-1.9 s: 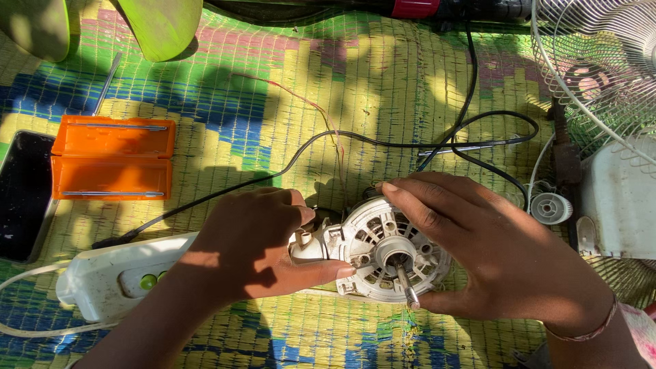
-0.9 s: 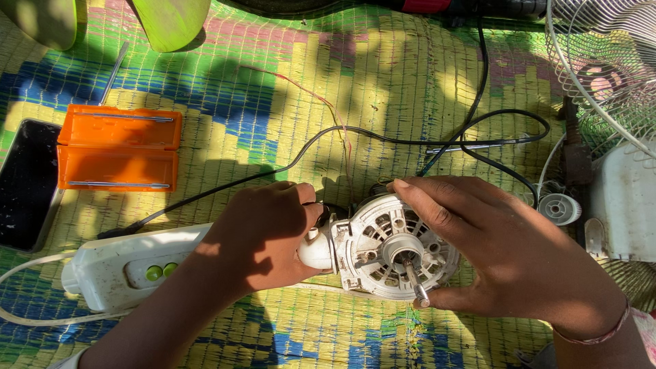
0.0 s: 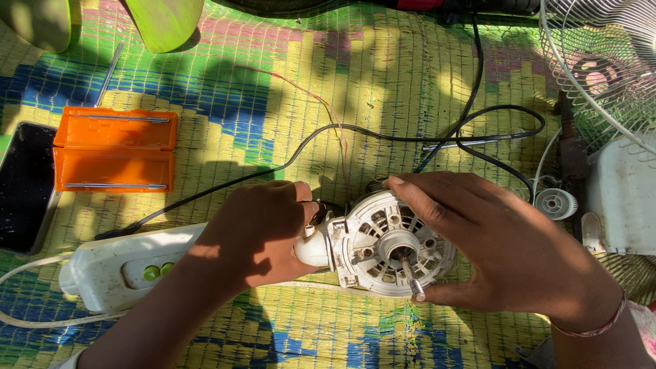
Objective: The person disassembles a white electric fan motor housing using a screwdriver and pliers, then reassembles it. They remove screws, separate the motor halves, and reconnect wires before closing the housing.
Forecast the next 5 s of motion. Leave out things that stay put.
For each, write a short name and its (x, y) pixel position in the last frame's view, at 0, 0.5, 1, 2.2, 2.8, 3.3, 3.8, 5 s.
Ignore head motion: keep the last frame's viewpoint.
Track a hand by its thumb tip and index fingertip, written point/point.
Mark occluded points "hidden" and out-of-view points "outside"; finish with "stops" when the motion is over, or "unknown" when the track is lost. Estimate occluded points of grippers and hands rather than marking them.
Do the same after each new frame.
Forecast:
white fan motor with attached switch column: (384, 245) (385, 244) (388, 244) (386, 242) (392, 238) (386, 237) (379, 244) (400, 233)
left hand: (322, 253)/(300, 221) (277, 249)/(300, 219) (333, 292)/(311, 212) (358, 263)/(300, 230) (391, 274)/(370, 152) (391, 265)/(401, 178) (382, 263)/(400, 201) (395, 261)/(406, 189)
right hand: (422, 304)/(395, 177) (417, 300)/(396, 176) (416, 300)/(396, 176) (415, 300)/(397, 178) (415, 294)/(396, 174) (430, 200)/(431, 113) (310, 43)/(312, 50) (454, 255)/(457, 236)

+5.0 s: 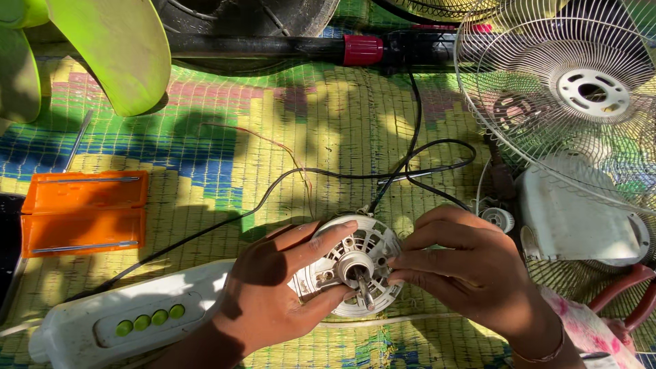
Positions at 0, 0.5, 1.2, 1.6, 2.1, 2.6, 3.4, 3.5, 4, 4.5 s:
white fan motor with attached switch column: (348, 266) (344, 267) (350, 268) (352, 270) (347, 261) (354, 258) (343, 244) (340, 236) (366, 253) (363, 258)
left hand: (347, 295)/(349, 224) (344, 296)/(351, 228) (351, 297)/(353, 227) (352, 297)/(355, 224) (353, 287)/(351, 214) (346, 285)/(356, 213) (351, 273)/(350, 199) (347, 265)/(343, 194) (369, 281)/(368, 204) (365, 288)/(365, 207)
right hand: (399, 282)/(397, 264) (401, 284)/(393, 266) (412, 267)/(411, 251) (391, 274)/(400, 234) (426, 230)/(415, 211) (551, 175)/(552, 167) (451, 233)/(448, 222) (453, 236)/(450, 224) (454, 225)/(448, 209) (440, 223)/(438, 208)

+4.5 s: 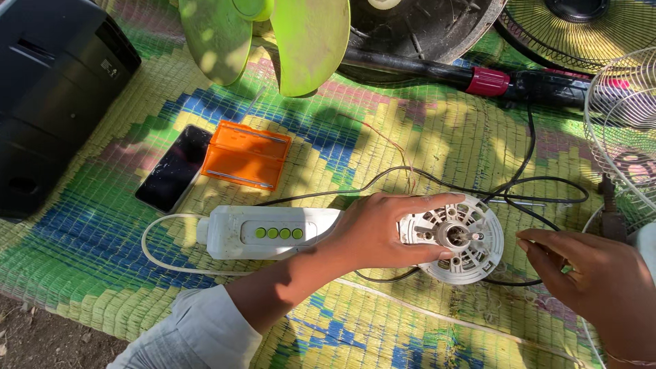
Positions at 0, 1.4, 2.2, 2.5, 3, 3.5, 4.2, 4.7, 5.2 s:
white fan motor with attached switch column: (449, 237) (430, 205) (442, 276) (449, 275) (495, 234) (467, 234) (422, 178) (425, 211) (422, 200)
left hand: (444, 261)/(463, 196) (430, 224)/(439, 173) (435, 291)/(462, 275) (440, 287)/(470, 251) (506, 254)/(528, 209) (471, 256)/(486, 202) (410, 200)/(435, 135) (418, 230)/(441, 174) (417, 218)/(433, 152)
right hand: (523, 253)/(525, 239) outside (452, 303)/(454, 234) (469, 261)/(451, 236) (510, 238)/(506, 222) (494, 208)/(474, 207) (467, 153)/(475, 195) (480, 185)/(452, 196) (460, 200)/(441, 186)

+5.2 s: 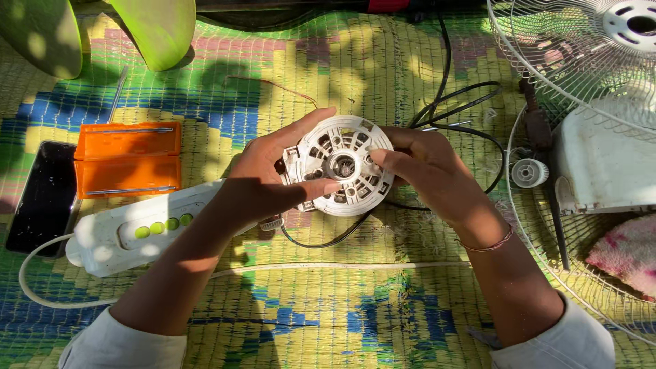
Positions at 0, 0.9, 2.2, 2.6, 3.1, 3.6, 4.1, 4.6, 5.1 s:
white fan motor with attached switch column: (338, 167) (334, 159) (335, 154) (334, 161) (332, 156) (331, 158) (330, 158) (333, 161) (341, 175)
pink and white cloth: (627, 254) (627, 254) (627, 254) outside outside stops
white wire fan guard: (620, 220) (620, 220) (620, 220) (620, 220) (620, 220) outside outside outside (640, 221)
left hand: (333, 192)/(334, 110) (342, 206)/(325, 98) (318, 199)/(331, 115) (324, 204)/(342, 124) (327, 195)/(339, 119) (324, 194)/(339, 129) (327, 196)/(340, 131) (331, 196)/(345, 127) (348, 226)/(348, 141)
right hand: (378, 155)/(358, 144) (369, 153)/(354, 147) (387, 178)/(390, 137) outside outside outside outside outside outside

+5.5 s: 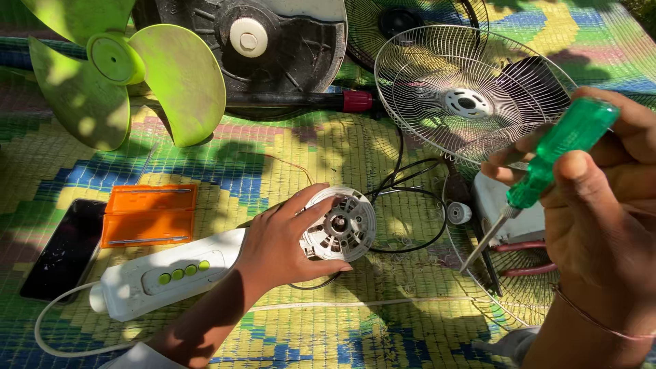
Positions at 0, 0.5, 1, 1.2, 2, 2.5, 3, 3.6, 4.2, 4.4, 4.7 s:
green-handled screwdriver: (541, 172) (423, 145) (402, 159) (386, 167) (409, 181) (405, 191) (407, 173) (405, 147) (377, 166) (375, 168) (370, 168)
left hand: (346, 269)/(335, 205) (342, 265)/(322, 217) (346, 268)/(341, 195) (347, 265)/(338, 203) (345, 259)/(340, 190) (346, 257)/(334, 202) (349, 256)/(332, 199) (349, 258)/(331, 195) (347, 260)/(337, 190) (347, 262)/(337, 191) (350, 279)/(338, 193)
right hand: (561, 158)/(572, 106) (419, 151)/(431, 85) (394, 172)/(400, 114) (381, 180)/(384, 128) (410, 190)/(422, 143) (378, 206)/(388, 168) (369, 200)/(374, 171) (385, 183)/(387, 168) (389, 182)/(390, 177) (387, 182)/(393, 180) (379, 183)/(388, 177)

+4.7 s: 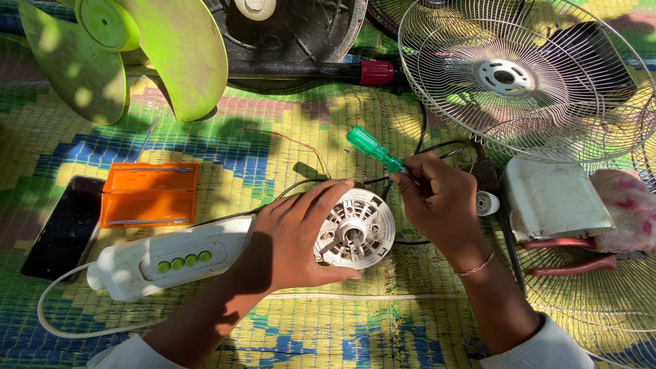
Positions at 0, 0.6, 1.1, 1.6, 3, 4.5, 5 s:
white fan motor with attached switch column: (351, 230) (351, 254) (344, 259) stops
green-handled screwdriver: (385, 158) (383, 176) (370, 187) (372, 212) (426, 214) (395, 189) (369, 186)
left hand: (356, 279)/(348, 186) (346, 304)/(363, 246) (350, 219)/(361, 179) (349, 218)/(366, 196) (467, 183)/(429, 168) (390, 161)/(357, 185) (368, 170)/(340, 210)
right hand: (395, 175)/(406, 169) (392, 190)/(400, 173) (381, 200)/(386, 194) (377, 212)/(377, 232) (416, 208)/(417, 213) (405, 194)/(411, 193) (584, 234)/(585, 248)

